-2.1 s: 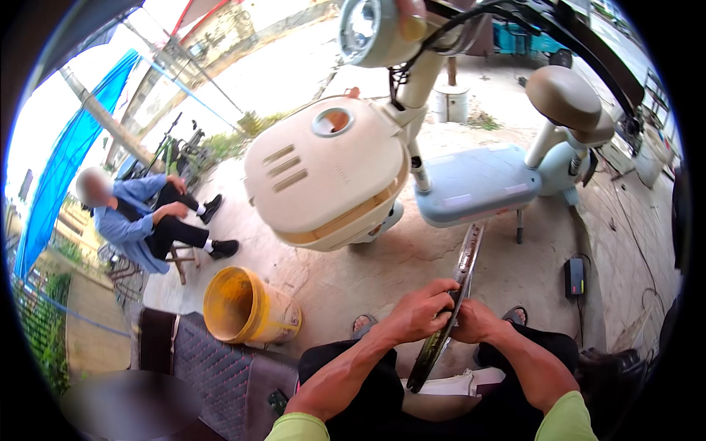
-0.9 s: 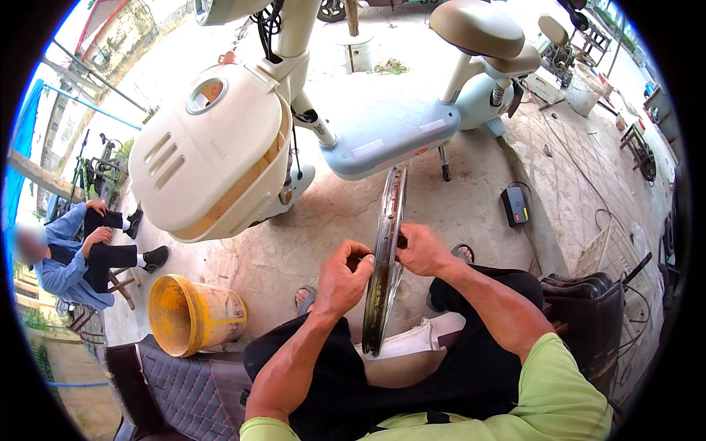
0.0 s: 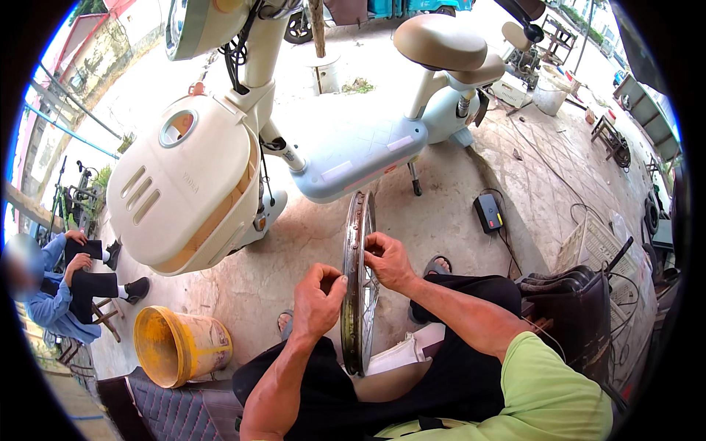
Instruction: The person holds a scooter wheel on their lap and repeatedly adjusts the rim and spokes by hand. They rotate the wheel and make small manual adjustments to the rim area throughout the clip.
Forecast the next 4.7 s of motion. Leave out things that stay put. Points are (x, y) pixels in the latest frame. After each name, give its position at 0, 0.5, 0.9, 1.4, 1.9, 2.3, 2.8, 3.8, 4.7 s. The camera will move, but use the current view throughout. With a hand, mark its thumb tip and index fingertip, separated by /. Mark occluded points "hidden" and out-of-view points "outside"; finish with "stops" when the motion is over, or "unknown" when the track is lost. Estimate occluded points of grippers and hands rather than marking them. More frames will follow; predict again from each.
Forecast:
chrome spoked wheel: (359, 283) (359, 283) (350, 285) (343, 282) (344, 284) stops
left hand: (343, 278)/(338, 277) (343, 276)/(338, 275) (335, 259)/(330, 255) (315, 256)/(311, 253) (321, 260)/(314, 257) (323, 260)/(318, 257) stops
right hand: (355, 251)/(358, 247) (356, 251)/(356, 245) (338, 256)/(337, 249) (320, 251)/(315, 249) (324, 254)/(320, 253) (326, 254)/(321, 247) (330, 251)/(322, 250) stops

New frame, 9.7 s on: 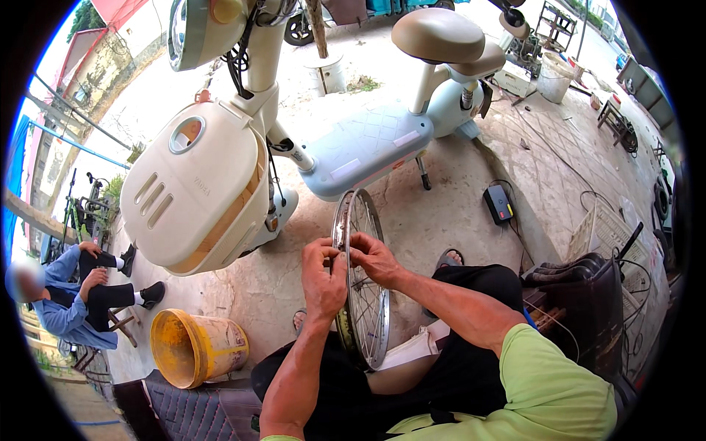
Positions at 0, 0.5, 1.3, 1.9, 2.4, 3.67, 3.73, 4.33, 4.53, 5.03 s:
chrome spoked wheel: (361, 280) (361, 280) (363, 280) (369, 272) (371, 272) (376, 271) stops
left hand: (343, 255)/(338, 252) (343, 255)/(338, 253) (311, 241)/(311, 239) (351, 271)/(351, 259) (352, 272)/(351, 264) stops
right hand: (348, 246)/(341, 246) (347, 246)/(342, 245) (351, 246)/(346, 252) (358, 266)/(351, 269) (359, 269)/(354, 268) (364, 275)/(355, 270) (365, 275)/(355, 269) (362, 279)/(350, 271) (359, 277)/(348, 268) (355, 279)/(343, 271)

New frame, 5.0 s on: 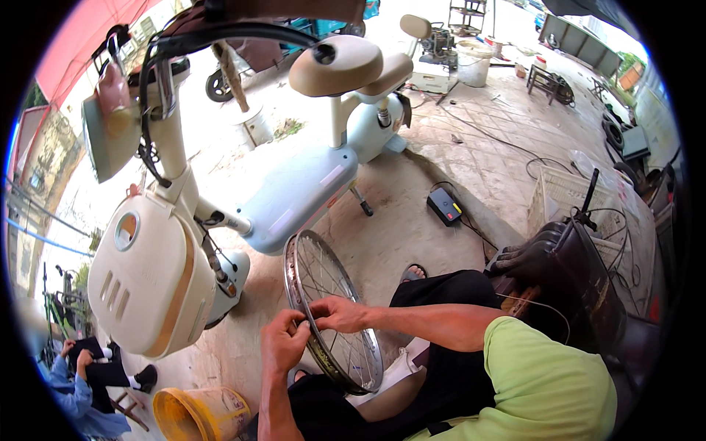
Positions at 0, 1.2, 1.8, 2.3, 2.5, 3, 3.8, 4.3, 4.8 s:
left hand: (306, 323)/(303, 318) (308, 324)/(305, 315) (308, 324)/(305, 315) (310, 324)/(306, 314) (310, 323)/(308, 313) (314, 320)/(313, 312) stops
right hand: (311, 327)/(299, 322) (315, 324)/(304, 320) (315, 325)/(305, 321) (317, 325)/(306, 321) (315, 325)/(307, 320) (322, 317)/(314, 314) (325, 314)/(316, 307) stops

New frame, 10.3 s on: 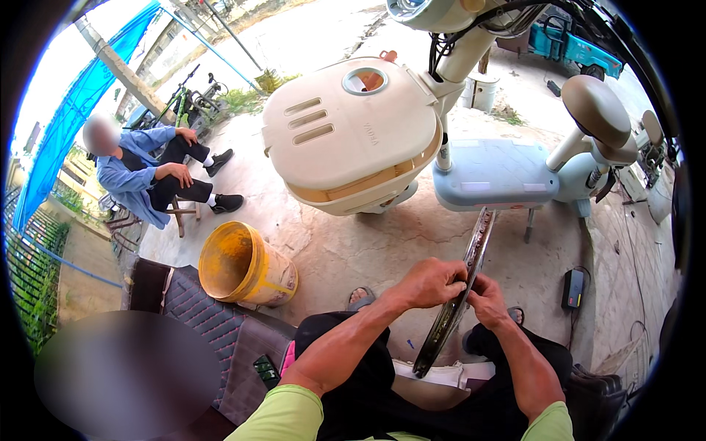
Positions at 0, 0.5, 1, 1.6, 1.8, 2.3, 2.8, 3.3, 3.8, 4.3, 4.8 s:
left hand: (459, 285)/(461, 278) (461, 287)/(462, 279) (460, 287)/(461, 279) (461, 286)/(463, 277) (461, 285)/(463, 278) (461, 287)/(461, 281) (439, 246)/(440, 250) (465, 264)/(455, 276) (466, 267)/(457, 280) (464, 263)/(454, 275) (454, 261)/(445, 273)
right hand: (459, 290)/(456, 280) (457, 292)/(453, 282) (457, 291)/(453, 281) (457, 292)/(453, 282) (458, 291)/(455, 282) (455, 292)/(451, 279) (454, 290)/(448, 282) (464, 276)/(465, 273) (468, 273)/(472, 266) (469, 271)/(473, 266) (463, 271)/(466, 262)

